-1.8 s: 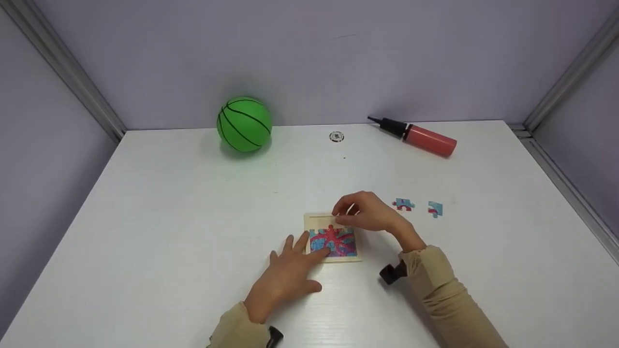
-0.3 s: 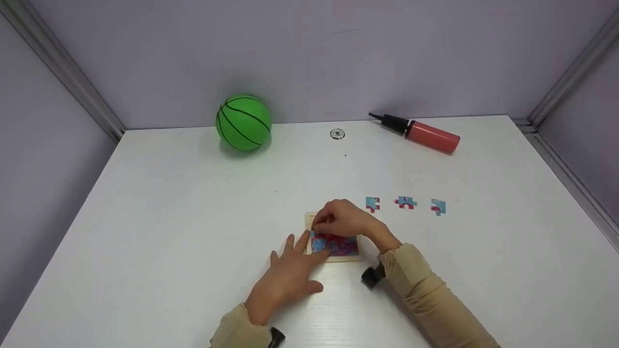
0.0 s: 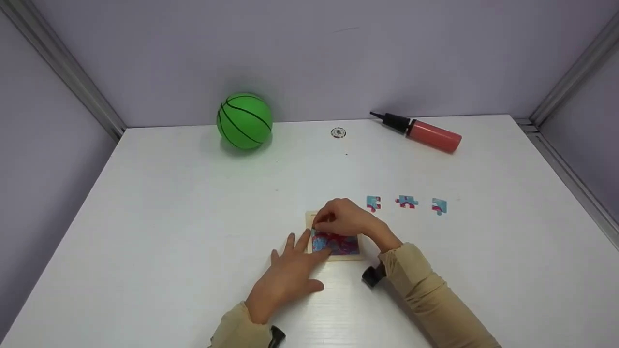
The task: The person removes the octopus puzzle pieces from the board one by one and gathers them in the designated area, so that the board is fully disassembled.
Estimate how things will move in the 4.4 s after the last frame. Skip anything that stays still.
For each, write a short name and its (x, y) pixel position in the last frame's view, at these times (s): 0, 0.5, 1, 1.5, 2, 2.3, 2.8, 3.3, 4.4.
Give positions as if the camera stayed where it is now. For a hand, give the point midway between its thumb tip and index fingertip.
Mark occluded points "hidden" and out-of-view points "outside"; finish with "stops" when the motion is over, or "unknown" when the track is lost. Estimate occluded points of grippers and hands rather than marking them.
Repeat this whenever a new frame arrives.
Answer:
blue puzzle edge piece with red tentacle: (318, 234) (318, 234) (318, 234) (319, 234) (319, 233) (318, 233) (322, 223) (335, 222) (377, 225)
right hand: (316, 226) (316, 225) (315, 225) (316, 226) (316, 226) (317, 226) (320, 212) (335, 211) (374, 217)

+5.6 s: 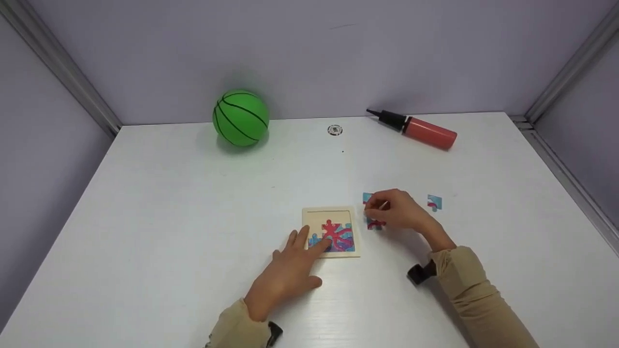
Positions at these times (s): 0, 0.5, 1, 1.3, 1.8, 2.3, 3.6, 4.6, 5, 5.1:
red octopus center puzzle piece: (330, 230) (330, 230) (330, 230) (330, 230) (330, 230) (330, 230) (368, 227) (407, 224) stops
right hand: (365, 211) (340, 213) (327, 219) (328, 219) (328, 220) (327, 221) (367, 215) (407, 213) stops

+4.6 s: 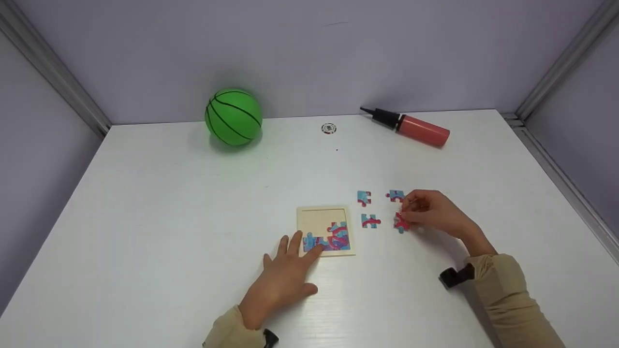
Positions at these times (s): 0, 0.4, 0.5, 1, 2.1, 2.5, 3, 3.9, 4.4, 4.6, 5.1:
right hand: (401, 210) (402, 211) (402, 212) (401, 212) (370, 208) (350, 207) (330, 211) (333, 223) stops

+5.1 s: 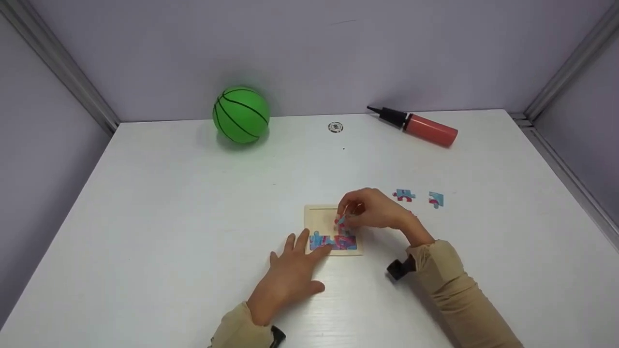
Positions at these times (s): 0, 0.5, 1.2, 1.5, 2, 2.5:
blue and pink puzzle edge piece: (344, 226) (360, 220) (404, 218) (419, 217) (434, 218) (437, 221)
right hand: (343, 218) (361, 215) (402, 213) (417, 213) (433, 214) (434, 218)

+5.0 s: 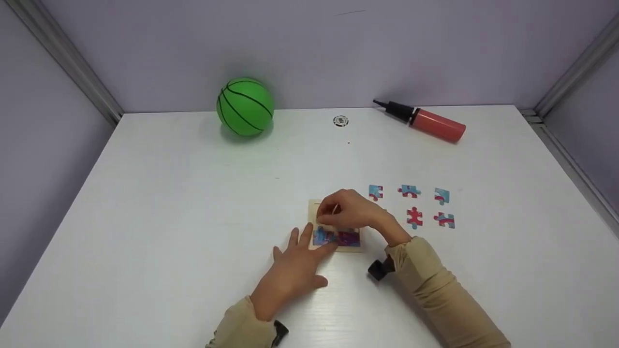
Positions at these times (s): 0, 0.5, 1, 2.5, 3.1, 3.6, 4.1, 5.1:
blue and purple puzzle corner piece: (320, 237) (320, 237) (321, 236) (365, 228) (386, 240) stops
right hand: (320, 220) (320, 224) (321, 225) (365, 219) (384, 230) (383, 233) (382, 227) (333, 229)

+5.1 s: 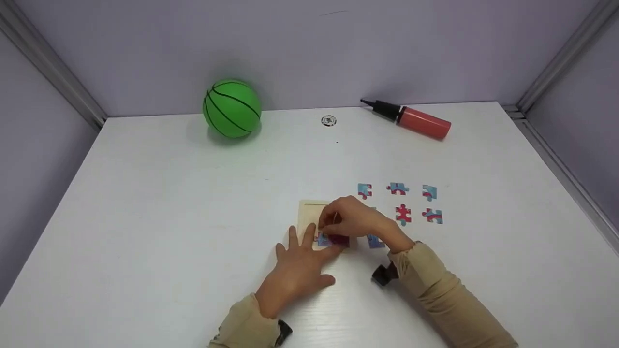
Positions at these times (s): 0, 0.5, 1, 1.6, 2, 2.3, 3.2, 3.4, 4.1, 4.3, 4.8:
blue, purple and pink puzzle edge piece: (325, 240) (325, 240) (325, 241) (324, 241) (325, 238) (332, 232) (393, 233) (403, 237) (409, 242) stops
right hand: (323, 229) (321, 231) (321, 230) (319, 230) (321, 230) (327, 224) (386, 225) (397, 228) (403, 234) stops

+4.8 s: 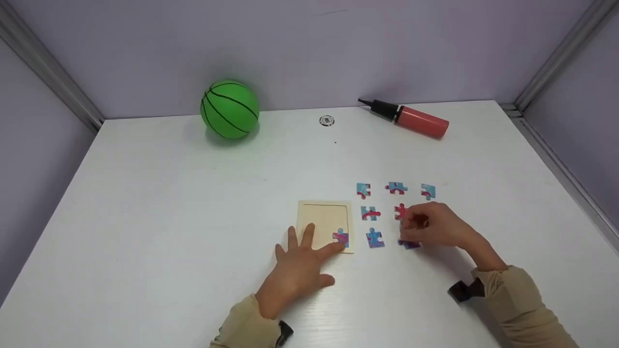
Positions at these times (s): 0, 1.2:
right hand: (401, 231) (336, 228)

